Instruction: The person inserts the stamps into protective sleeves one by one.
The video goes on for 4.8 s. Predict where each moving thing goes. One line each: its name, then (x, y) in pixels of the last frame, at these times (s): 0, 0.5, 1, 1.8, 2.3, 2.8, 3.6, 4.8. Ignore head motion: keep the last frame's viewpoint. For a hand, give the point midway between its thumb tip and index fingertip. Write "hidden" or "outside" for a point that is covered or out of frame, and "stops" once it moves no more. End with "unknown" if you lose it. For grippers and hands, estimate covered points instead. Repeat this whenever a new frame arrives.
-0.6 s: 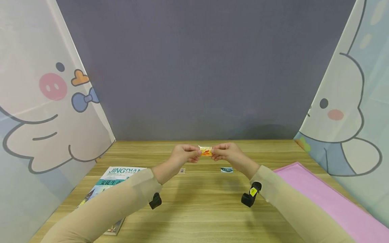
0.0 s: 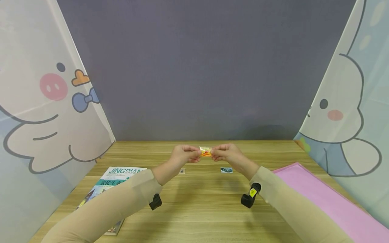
orange stamp in clear sleeve: (206, 152) (205, 152) (206, 152) (205, 158) (204, 165) (203, 169) stops
left hand: (200, 154) (200, 154) (200, 154) (200, 159) (198, 168) (196, 169) (197, 174) (200, 172)
right hand: (210, 154) (211, 154) (211, 152) (210, 159) (209, 168) (208, 172) (207, 172) (212, 166)

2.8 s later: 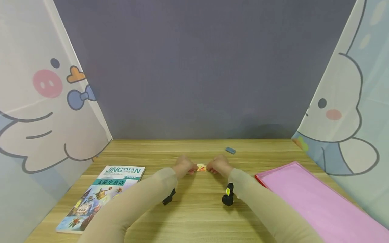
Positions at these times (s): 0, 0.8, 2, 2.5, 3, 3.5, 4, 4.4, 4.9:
left hand: (194, 168) (196, 173) (198, 172) (211, 172) (225, 183) (227, 189) (228, 191) (225, 190) (225, 185)
right hand: (207, 171) (206, 171) (211, 165) (223, 162) (228, 169) (230, 174) (230, 173) (231, 172) (231, 167)

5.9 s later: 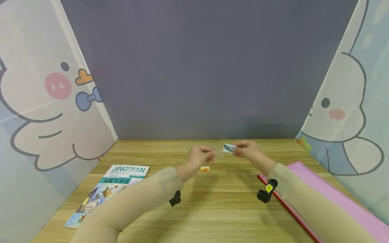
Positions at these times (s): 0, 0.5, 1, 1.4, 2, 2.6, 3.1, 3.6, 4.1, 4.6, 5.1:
teal and white stamp: (230, 148) (227, 144) (225, 142) (222, 143) (222, 145) (221, 146) (220, 146) (219, 147) stops
clear plastic stamp sleeve: (216, 153) (211, 147) (208, 145) (206, 144) (206, 144) (206, 144) (206, 144) (207, 144) (208, 145) (208, 146) (210, 147)
left hand: (215, 154) (210, 148) (207, 147) (205, 146) (205, 146) (205, 147) (205, 146) (206, 147) stops
right hand: (233, 150) (231, 147) (228, 145) (226, 146) (226, 149) (225, 150) (224, 150) (223, 150) stops

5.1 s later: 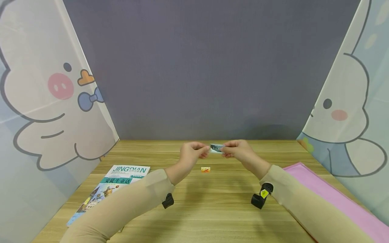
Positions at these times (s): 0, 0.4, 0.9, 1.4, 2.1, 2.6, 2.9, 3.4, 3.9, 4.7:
clear plastic stamp sleeve: (211, 148) (211, 148) (212, 148) (212, 148) (213, 148) (213, 148) (213, 148) (214, 149) (213, 148) (219, 150)

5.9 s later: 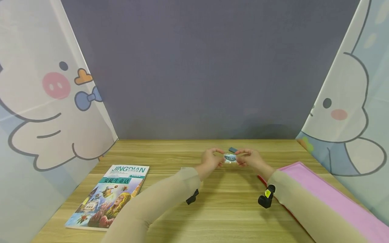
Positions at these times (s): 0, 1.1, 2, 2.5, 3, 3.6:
teal and white stamp: (230, 158) (232, 165) stops
clear plastic stamp sleeve: (230, 159) (232, 165) stops
left hand: (226, 159) (228, 168) (228, 171) (228, 170) (227, 166) (220, 151)
right hand: (237, 159) (238, 167) (238, 170) (238, 170) (239, 167) (240, 155)

